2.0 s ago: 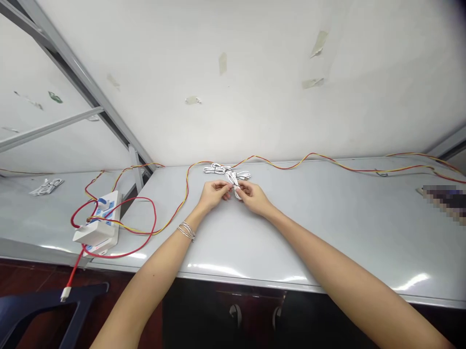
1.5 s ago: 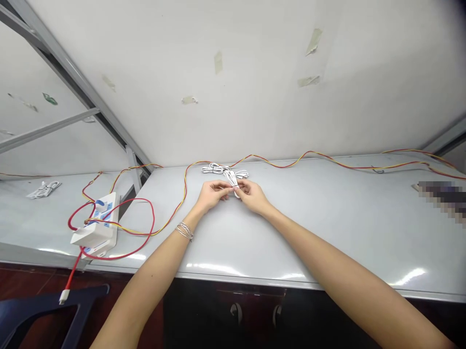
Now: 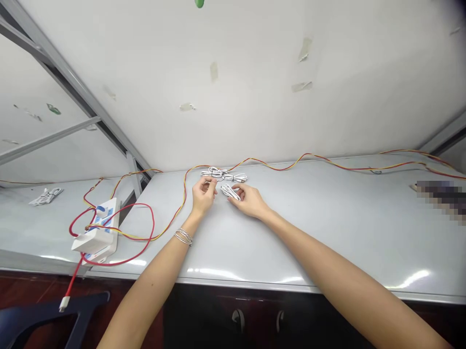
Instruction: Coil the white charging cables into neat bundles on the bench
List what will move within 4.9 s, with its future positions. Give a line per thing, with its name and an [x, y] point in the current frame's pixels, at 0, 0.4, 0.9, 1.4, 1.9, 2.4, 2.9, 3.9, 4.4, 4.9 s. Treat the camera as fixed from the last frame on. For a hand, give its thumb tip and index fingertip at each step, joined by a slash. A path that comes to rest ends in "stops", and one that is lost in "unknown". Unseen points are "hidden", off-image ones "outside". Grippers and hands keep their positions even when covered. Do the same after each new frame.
left hand: [218, 178]/[215, 183] [220, 178]/[217, 185] [221, 179]/[219, 188] [224, 180]/[222, 184] [226, 182]/[223, 184] [228, 184]/[224, 188] [227, 183]/[224, 189] [226, 181]/[223, 189] [226, 181]/[223, 184] [224, 181]/[223, 182]
right hand: [230, 199]/[231, 189] [230, 199]/[230, 190] [230, 199]/[230, 189] [229, 200]/[230, 189] [229, 198]/[229, 190] [230, 194]/[232, 189] [235, 190]/[236, 181] [233, 192]/[234, 178] [233, 193]/[232, 182] [232, 193]/[232, 183]

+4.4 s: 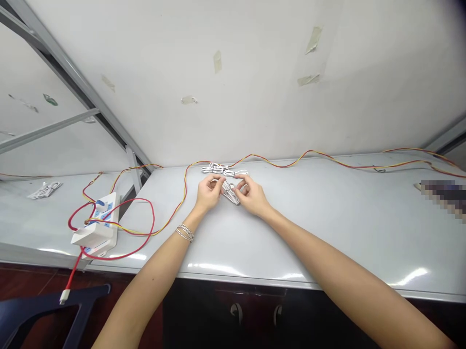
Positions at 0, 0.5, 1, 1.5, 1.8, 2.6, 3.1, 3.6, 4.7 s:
white charging cable: [230, 194] [230, 194] [231, 195] [231, 194] [230, 191] [227, 181] stops
black twist tie: hidden hidden [229, 183] [238, 181] [243, 187] hidden hidden hidden hidden
left hand: [227, 177]/[224, 181] [226, 177]/[224, 179] [229, 180]/[227, 183] [226, 181]/[222, 184] [233, 194]/[224, 196] [227, 181]/[224, 180] [238, 196]/[241, 182] [230, 181]/[232, 185] [222, 178]/[222, 180]
right hand: [234, 190]/[234, 179] [233, 190]/[233, 180] [233, 186]/[232, 185] [240, 182]/[238, 183] [244, 189]/[242, 187] [235, 188]/[228, 187] [233, 189]/[233, 181] [237, 187]/[237, 181] [233, 190]/[233, 187]

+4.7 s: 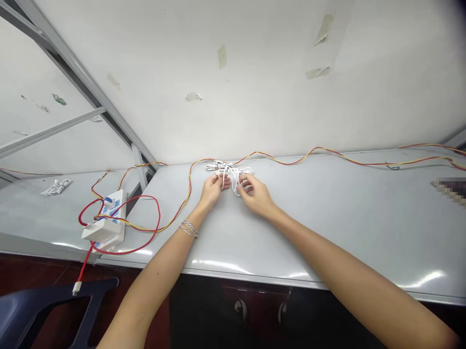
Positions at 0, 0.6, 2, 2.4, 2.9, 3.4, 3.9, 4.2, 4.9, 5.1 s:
white charging cable: [234, 180] [235, 182] [235, 190] [235, 191] [235, 188] [233, 183] [234, 183] [235, 183] [232, 181] [231, 180]
left hand: [226, 176]/[227, 178] [238, 186]/[226, 183] [234, 192]/[232, 187] [237, 192]/[231, 190] [240, 191]/[230, 187] [236, 186]/[225, 180] [238, 189]/[233, 180] [239, 188]/[237, 181] [232, 179]/[225, 179] [230, 177]/[223, 178]
right hand: [238, 187]/[238, 185] [236, 190]/[245, 181] [235, 189]/[244, 188] [235, 190]/[244, 174] [238, 184]/[243, 171] [241, 183]/[244, 170] [236, 187]/[241, 171] [236, 187]/[240, 174] [242, 183]/[247, 172] [242, 183]/[244, 169]

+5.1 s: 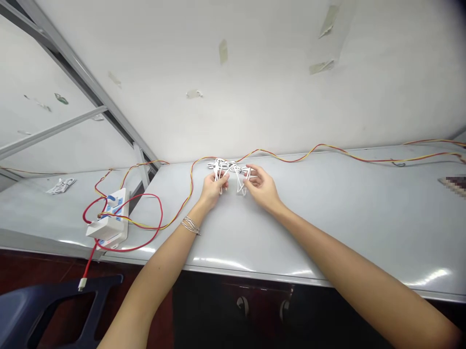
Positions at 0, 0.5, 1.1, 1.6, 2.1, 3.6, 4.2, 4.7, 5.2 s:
left hand: [231, 174]/[225, 176] [237, 177]/[234, 179] [238, 180]/[236, 177] [228, 172]/[234, 181] [236, 179]/[241, 177] [237, 189]/[241, 181] [239, 185]/[240, 188] [239, 184]/[241, 183] [238, 181]/[235, 180]
right hand: [244, 180]/[246, 166] [239, 182]/[239, 167] [239, 184]/[242, 168] [243, 182]/[244, 168] [240, 183]/[242, 167] [241, 183]/[242, 168] [236, 186]/[236, 173] [238, 185]/[238, 176] [238, 182]/[242, 175]

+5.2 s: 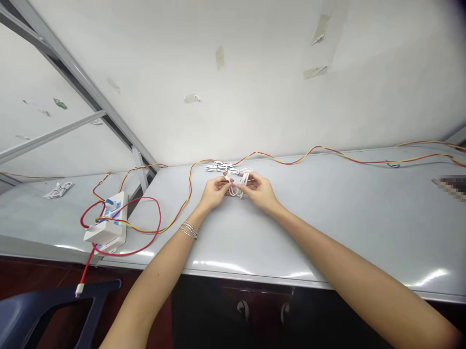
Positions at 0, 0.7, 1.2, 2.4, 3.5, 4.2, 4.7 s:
black twist tie: hidden hidden hidden [245, 183] [236, 189] [235, 186] [234, 185]
left hand: [236, 183]/[233, 182] [239, 187]/[237, 196] [242, 194]/[241, 197] [234, 179]/[234, 185] [239, 184]/[235, 195] [235, 182]/[236, 187] [233, 180]/[234, 182]
right hand: [236, 184]/[240, 177] [236, 188]/[237, 180] [236, 189]/[239, 183] [246, 185]/[244, 185] [235, 189]/[244, 179] [235, 189]/[237, 184] [238, 187]/[234, 186]

